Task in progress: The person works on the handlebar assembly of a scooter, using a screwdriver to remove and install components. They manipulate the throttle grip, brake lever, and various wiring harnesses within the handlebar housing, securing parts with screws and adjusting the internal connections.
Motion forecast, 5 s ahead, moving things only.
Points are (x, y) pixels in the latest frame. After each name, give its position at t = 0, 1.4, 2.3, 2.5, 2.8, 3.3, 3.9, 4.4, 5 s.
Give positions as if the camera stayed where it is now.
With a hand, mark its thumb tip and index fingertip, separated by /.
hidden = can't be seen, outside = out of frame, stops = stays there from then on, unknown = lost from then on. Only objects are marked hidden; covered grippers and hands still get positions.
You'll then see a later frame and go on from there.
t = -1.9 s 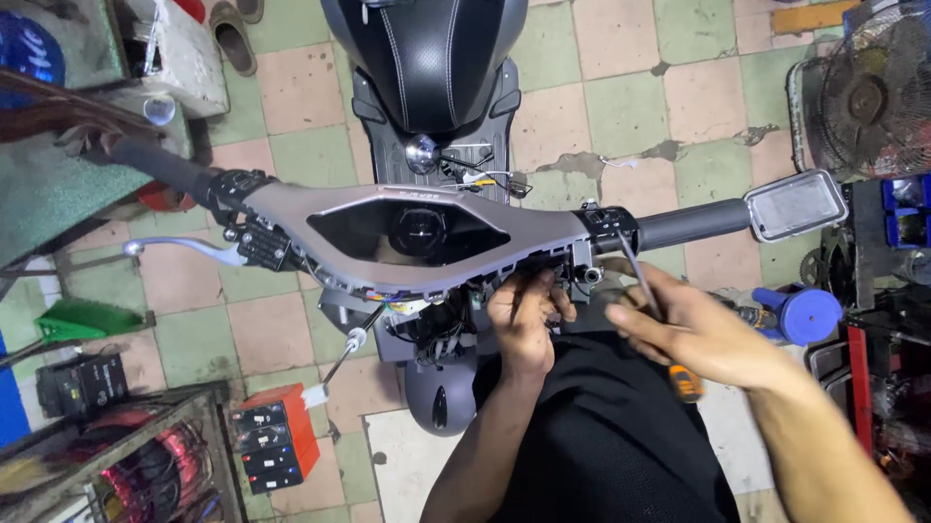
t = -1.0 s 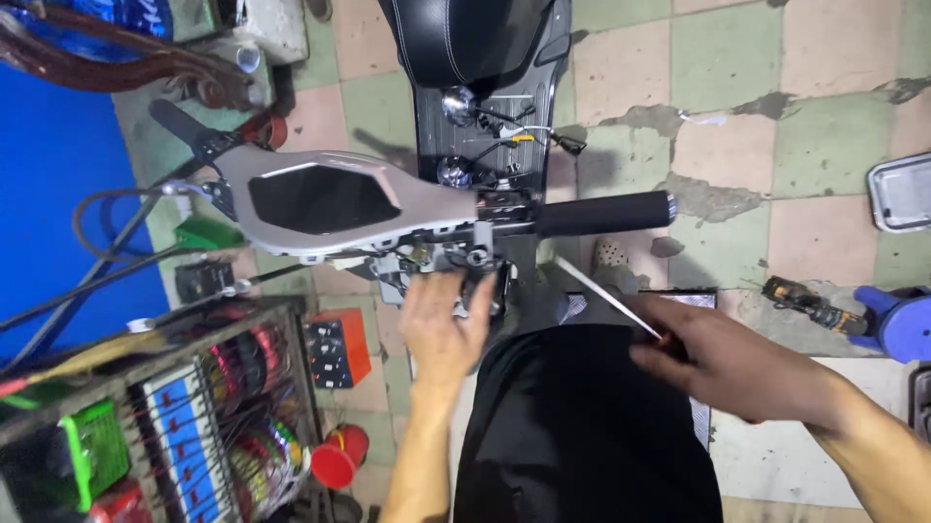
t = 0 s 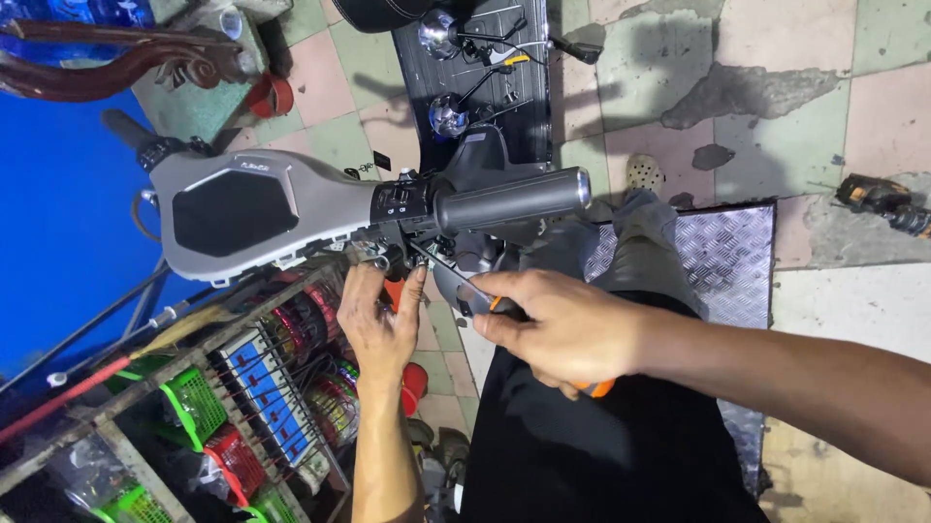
orange and black screwdriver: (502, 305) (446, 357) (519, 280) (545, 299) (599, 306) (603, 244) (611, 180) (641, 286) (834, 124)
scooter handlebar with gray display housing: (244, 212) (247, 217) (251, 166) (253, 157) (252, 152) (240, 227) (334, 213) (241, 212) (241, 212)
black lever bracket with switch wire: (400, 261) hidden (400, 265) (398, 265) (400, 267) (401, 283) (488, 299) (526, 351) (770, 139)
left hand: (420, 269)/(400, 272) (444, 250)/(448, 195) (389, 280)/(420, 272) (383, 268)/(412, 272) (388, 272)/(416, 272) (389, 272)/(408, 293) (493, 315)/(501, 317) (514, 376)/(507, 373) (691, 325)/(668, 307)
right hand: (481, 323)/(466, 294) (433, 367)/(428, 332) (490, 390)/(495, 388) (494, 404)/(502, 408) (535, 391)/(530, 386) (475, 332)/(542, 335) (515, 229)/(564, 259) (559, 346)/(554, 319) (783, 136)/(786, 141)

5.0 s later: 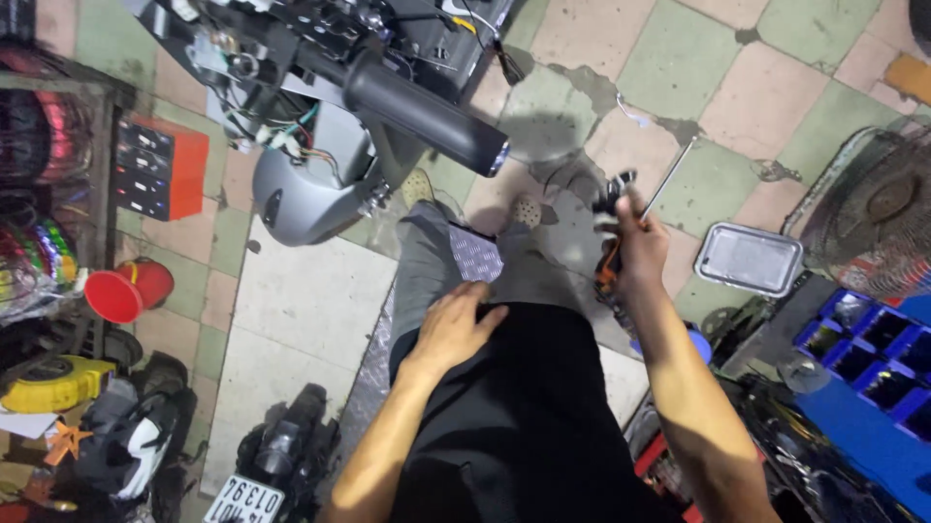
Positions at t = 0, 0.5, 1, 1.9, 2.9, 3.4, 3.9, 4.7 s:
orange and black screwdriver: (637, 221) (553, 237) (526, 149) hidden (438, 84) stops
black lever bracket with switch wire: (611, 203) (626, 71) stops
silver brake lever with black mount and wire: hidden hidden hidden hidden (427, 26) outside (612, 72) (575, 280)
left hand: (505, 309)/(492, 291) (464, 303)/(451, 292) (545, 153)/(533, 156) (447, 87)/(437, 97) (409, 11)/outside outside (536, 71)/(523, 60) (417, 290)/(404, 281)
right hand: (619, 206)/(617, 211) (542, 223)/(545, 219) (510, 119)/(513, 119) (578, 81)/(584, 89) (526, 6)/(519, 7) outside (620, 89)/(563, 43) (585, 309)/(535, 260)

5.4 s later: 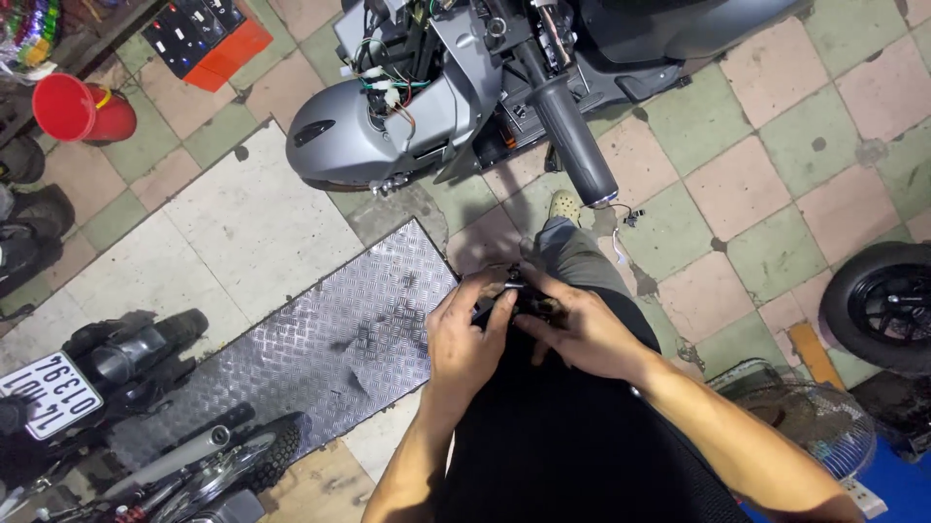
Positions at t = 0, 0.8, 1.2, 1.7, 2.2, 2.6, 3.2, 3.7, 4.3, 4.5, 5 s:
silver brake lever with black mount and wire: (541, 309) (538, 314) (539, 311) (547, 303) stops
left hand: (517, 290)/(503, 285) (516, 282)/(499, 282) (518, 268)/(500, 273) (525, 257)/(507, 253) (538, 266)/(518, 256) (545, 260)/(525, 250) (531, 253)/(516, 247) (539, 254)/(519, 246) (531, 254)/(517, 250) (522, 257)/(507, 254) (514, 241)/(505, 250)
right hand: (518, 325)/(511, 272) (524, 329)/(515, 271) (524, 324)/(513, 270) (516, 316)/(512, 263) (514, 314)/(514, 239) (520, 304)/(524, 231) (518, 306)/(516, 244) (519, 304)/(516, 245) (523, 310)/(525, 246) (522, 308)/(523, 243) (528, 309)/(531, 244)

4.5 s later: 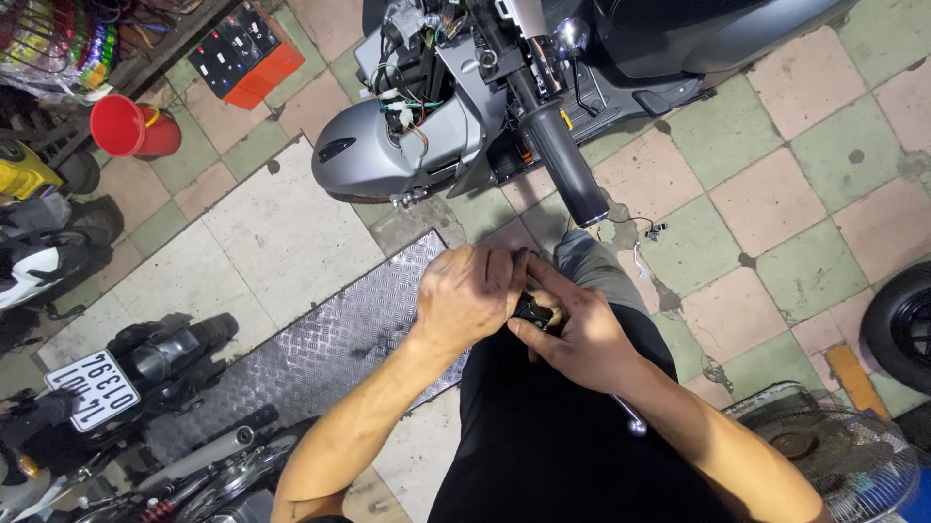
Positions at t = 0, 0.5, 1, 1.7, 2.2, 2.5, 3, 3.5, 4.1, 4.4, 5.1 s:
silver brake lever with black mount and wire: (538, 314) (542, 314) (538, 306) (518, 316) (498, 302) (489, 291) (473, 224) (451, 162) (381, 145) (374, 155) (370, 146)
left hand: (512, 273)/(499, 269) (504, 257)/(497, 265) (520, 294)/(505, 275) (496, 295)/(471, 294) (479, 276)/(452, 281) (470, 269)/(442, 267) (446, 207)/(428, 211) (427, 132)/(404, 150) (368, 99)/(361, 96) (360, 106)/(361, 100) (358, 100)/(357, 94)
right hand: (511, 322)/(514, 258) (518, 323)/(523, 259) (520, 311)/(529, 245) (494, 322)/(500, 249) (485, 307)/(488, 234) (471, 302)/(472, 216) (452, 224)/(451, 154) (430, 186)/(439, 108) (364, 148)/(413, 101) (352, 155)/(421, 101) (356, 149)/(416, 102)

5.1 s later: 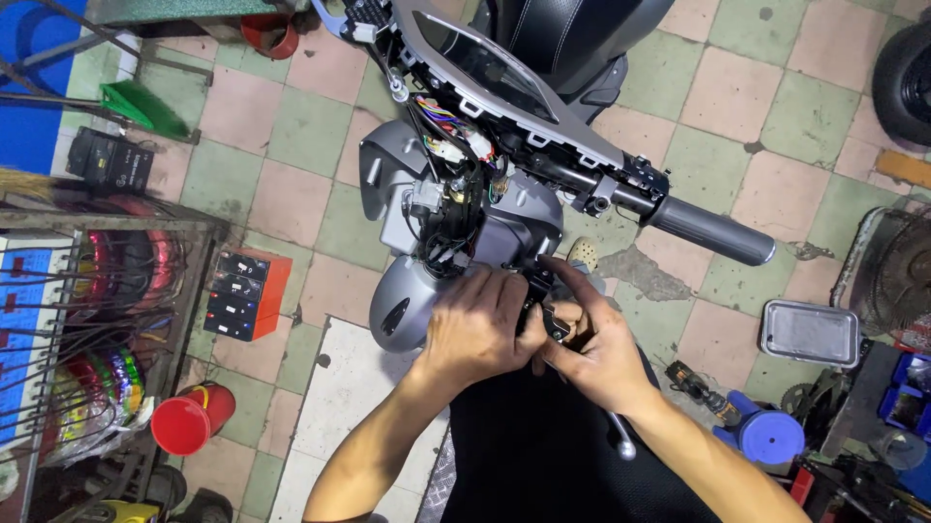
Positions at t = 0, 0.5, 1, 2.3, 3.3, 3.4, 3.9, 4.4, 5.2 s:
silver brake lever with black mount and wire: (559, 328) (558, 317) (553, 321) (623, 329) (639, 307) (640, 323) (638, 352) (621, 286) (607, 277)
left hand: (549, 307)/(519, 296) (488, 258)/(504, 270) (542, 290)/(537, 268) (542, 335)/(535, 337) (591, 274)/(583, 290) (602, 279)/(595, 295) (602, 327)/(595, 359) (568, 244)/(572, 259) (567, 227)/(576, 236)
right hand: (536, 336)/(549, 263) (532, 332)/(550, 256) (531, 337)/(544, 267) (627, 326)/(623, 323) (644, 313)/(636, 303) (659, 323)/(649, 308) (672, 377)/(662, 344) (679, 318)/(656, 327) (638, 312)/(633, 309)

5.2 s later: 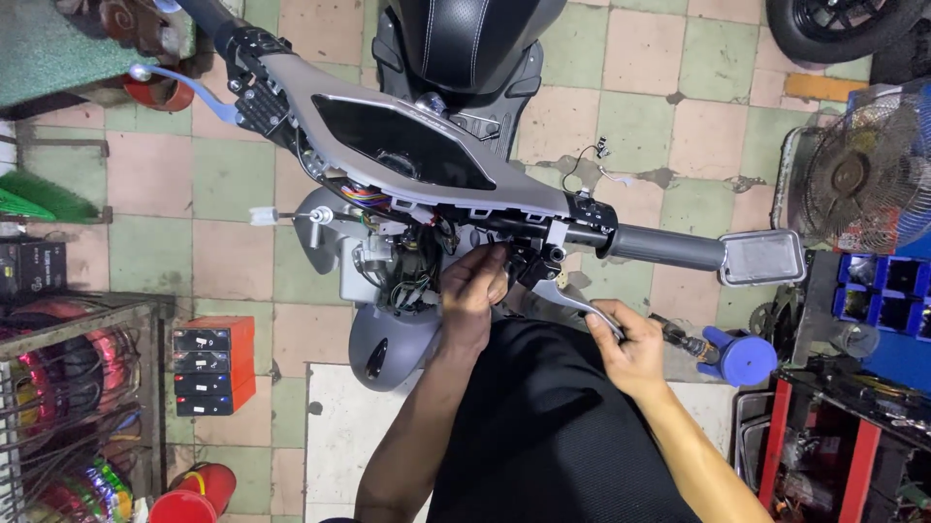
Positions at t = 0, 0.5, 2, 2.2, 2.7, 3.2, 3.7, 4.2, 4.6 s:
silver brake lever with black mount and wire: (550, 291) (544, 291) (563, 289) (561, 290) (571, 295) (567, 302) (567, 294) (584, 268) (609, 261)
left hand: (498, 251)/(509, 259) (502, 247)/(509, 268) (507, 253)/(514, 278) (506, 264)/(518, 272) (524, 239)/(526, 245) (519, 262)/(530, 247) (513, 304)/(532, 281) (526, 305)/(527, 266) (527, 298)/(531, 273)
right hand: (588, 317)/(583, 314) (581, 315)/(576, 316) (613, 316)/(605, 307) (611, 314)/(603, 310) (615, 325)/(610, 334) (595, 335)/(596, 337) (606, 326)/(607, 326) (642, 296)/(654, 298) (685, 288)/(692, 294)

